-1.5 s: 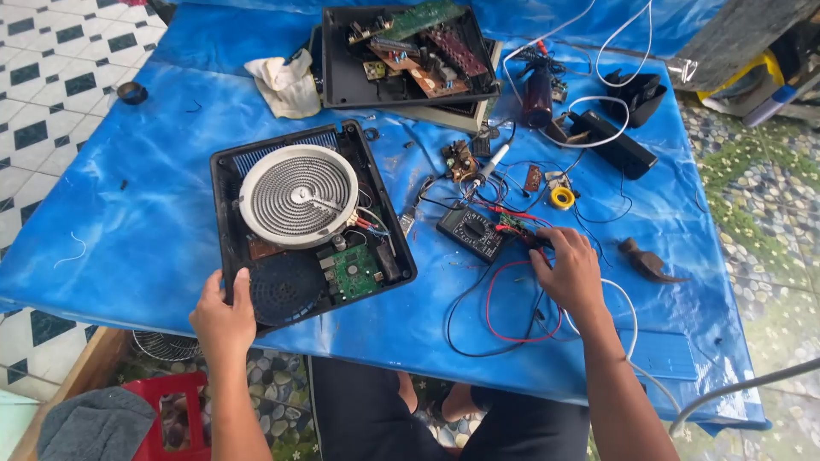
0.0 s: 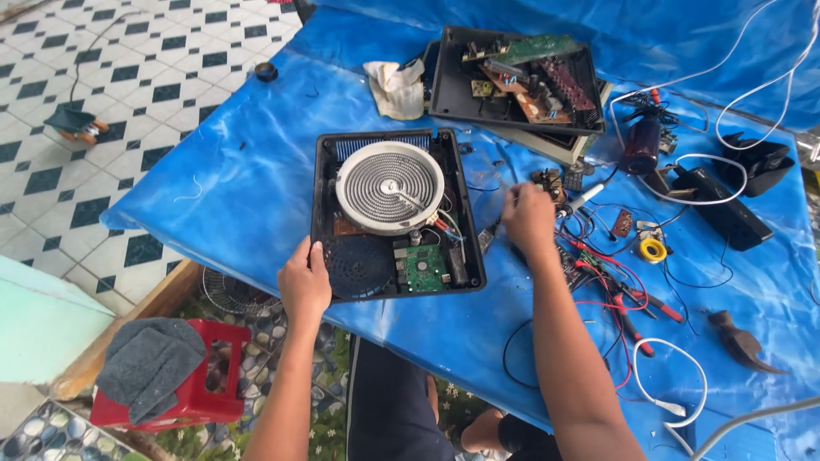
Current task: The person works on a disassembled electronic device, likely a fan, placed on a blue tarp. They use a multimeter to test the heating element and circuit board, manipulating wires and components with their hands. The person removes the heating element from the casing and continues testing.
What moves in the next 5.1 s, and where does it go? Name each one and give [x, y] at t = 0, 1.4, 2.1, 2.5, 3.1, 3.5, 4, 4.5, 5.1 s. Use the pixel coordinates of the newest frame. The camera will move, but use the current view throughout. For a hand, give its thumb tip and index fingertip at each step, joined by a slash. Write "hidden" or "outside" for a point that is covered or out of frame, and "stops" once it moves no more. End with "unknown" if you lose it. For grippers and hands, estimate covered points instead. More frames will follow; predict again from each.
open black cooker with round heating element: [396, 214] [393, 212] [393, 211] [422, 250] [448, 277] stops
small screwdriver: [507, 205] [422, 185] [416, 186] [454, 223] [479, 265] [475, 264] [472, 264] [472, 263] [486, 253]
left hand: [313, 243]/[309, 236] [315, 240]/[309, 236] [312, 239]/[307, 235] [347, 294]/[338, 282] [387, 276]/[359, 253] [429, 252]/[420, 225] [443, 261]/[437, 229] [449, 261]/[440, 231] [452, 259]/[442, 231]
right hand: [503, 195]/[509, 195] [411, 192]/[421, 189] [417, 174]/[410, 183] [465, 201]/[455, 225] [496, 246]/[488, 279] [476, 248]/[490, 278] [468, 251]/[488, 280] [467, 238]/[480, 284] [504, 233]/[476, 262]

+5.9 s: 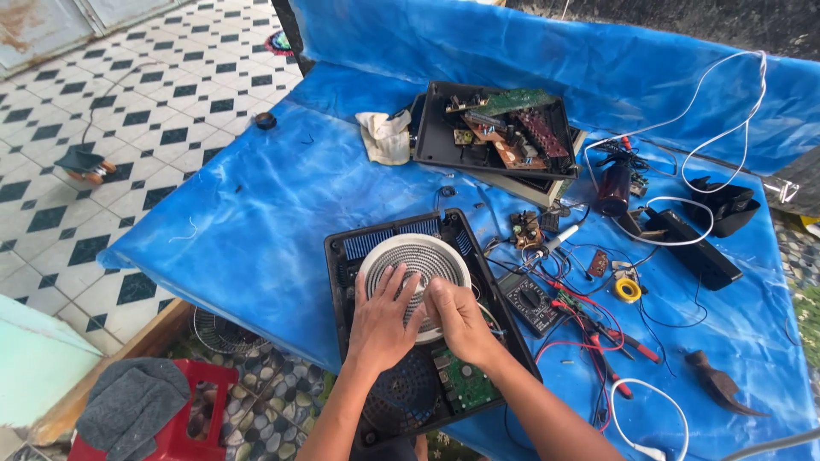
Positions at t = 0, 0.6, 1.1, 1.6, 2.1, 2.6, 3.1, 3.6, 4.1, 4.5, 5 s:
right hand: [433, 281]/[434, 326] [461, 280]/[456, 321] [460, 284]/[462, 320] [452, 290]/[457, 329] [443, 286]/[458, 334] [446, 289]/[454, 336] [460, 279]/[452, 324] [457, 283]/[449, 325] [457, 286]/[448, 326] [458, 281]/[447, 320] [455, 293]/[453, 337]

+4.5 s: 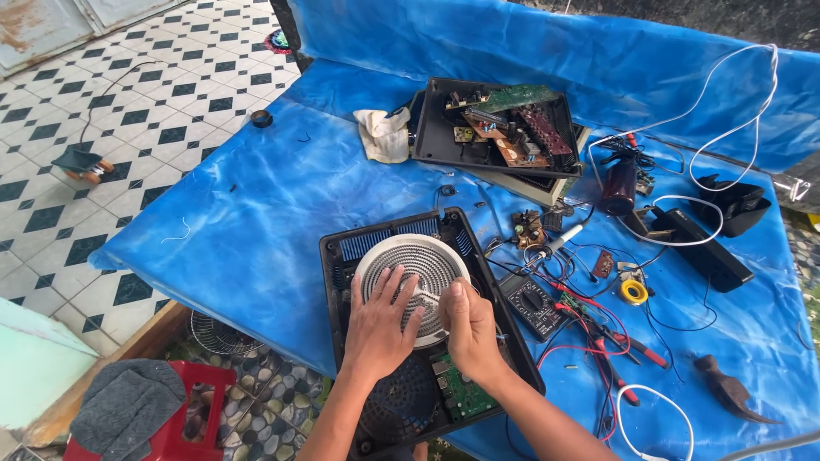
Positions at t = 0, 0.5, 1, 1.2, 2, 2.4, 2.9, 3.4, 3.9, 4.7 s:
right hand: [458, 284]/[447, 325] [455, 298]/[452, 343] [442, 295]/[457, 334] [459, 284]/[450, 316] [443, 289]/[456, 326] [441, 295]/[460, 333] [447, 287]/[453, 325] [453, 287]/[444, 319] [447, 293]/[446, 328] [446, 294]/[446, 328]

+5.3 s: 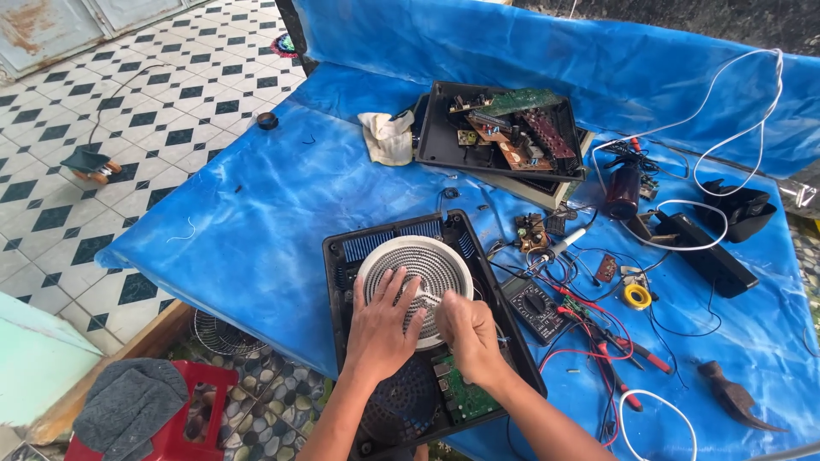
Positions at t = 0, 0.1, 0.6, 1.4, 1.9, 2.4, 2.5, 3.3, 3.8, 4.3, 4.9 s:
small screwdriver: [448, 311] [442, 319] [443, 315] [436, 325] [458, 315] [455, 324] [456, 322] [453, 324] [453, 322] [449, 319] [455, 314]
right hand: [451, 300]/[457, 342] [439, 306]/[454, 344] [441, 301]/[455, 337] [433, 314]/[455, 347] [445, 308]/[471, 311] [441, 332]/[460, 318] [454, 325]/[462, 324] [442, 328]/[458, 317] [448, 328]/[458, 325] [444, 324]/[450, 316] [453, 320]/[455, 307]

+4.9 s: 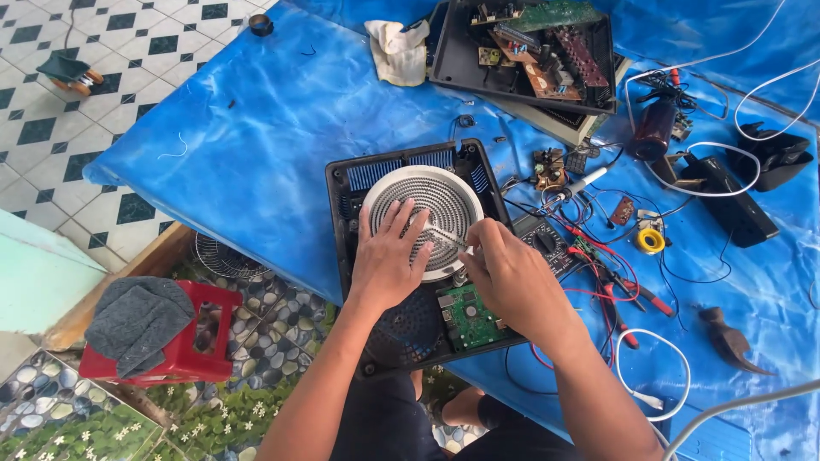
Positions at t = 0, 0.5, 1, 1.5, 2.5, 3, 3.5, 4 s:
small screwdriver: [469, 252] [473, 257] [473, 258] [468, 261] [513, 212] [510, 186] [512, 121] [462, 138]
right hand: [466, 258]/[470, 244] [476, 259]/[474, 246] [473, 263]/[471, 246] [468, 266]/[472, 256] [494, 214]/[497, 210] [507, 171]/[506, 166] [509, 106]/[497, 116] [458, 110]/[452, 128]

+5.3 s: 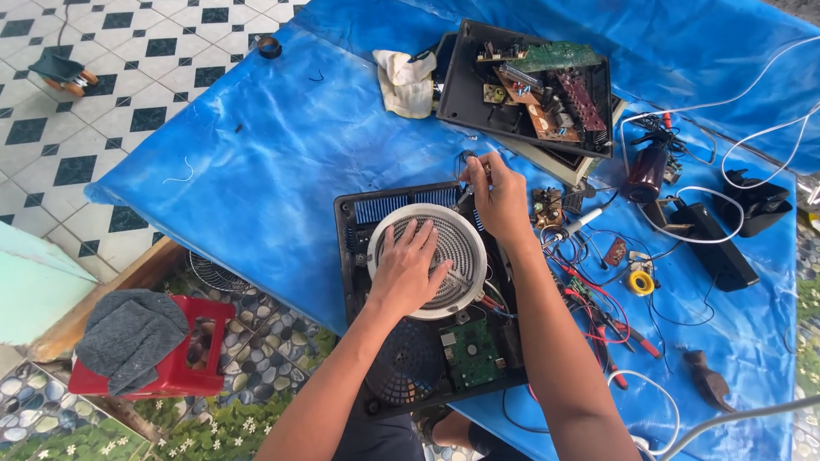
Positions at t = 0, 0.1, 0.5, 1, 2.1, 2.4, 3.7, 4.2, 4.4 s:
small screwdriver: [473, 183] [473, 181] [468, 189] [464, 190] [464, 183] [459, 190] [458, 185] [458, 192] [458, 178]
right hand: [472, 161]/[466, 177] [472, 162]/[467, 177] [467, 166]/[463, 182] [461, 166]/[459, 180] [466, 150]/[465, 176] [459, 153]/[476, 173] [465, 144]/[467, 181] [461, 144]/[465, 185] [476, 152]/[455, 181]

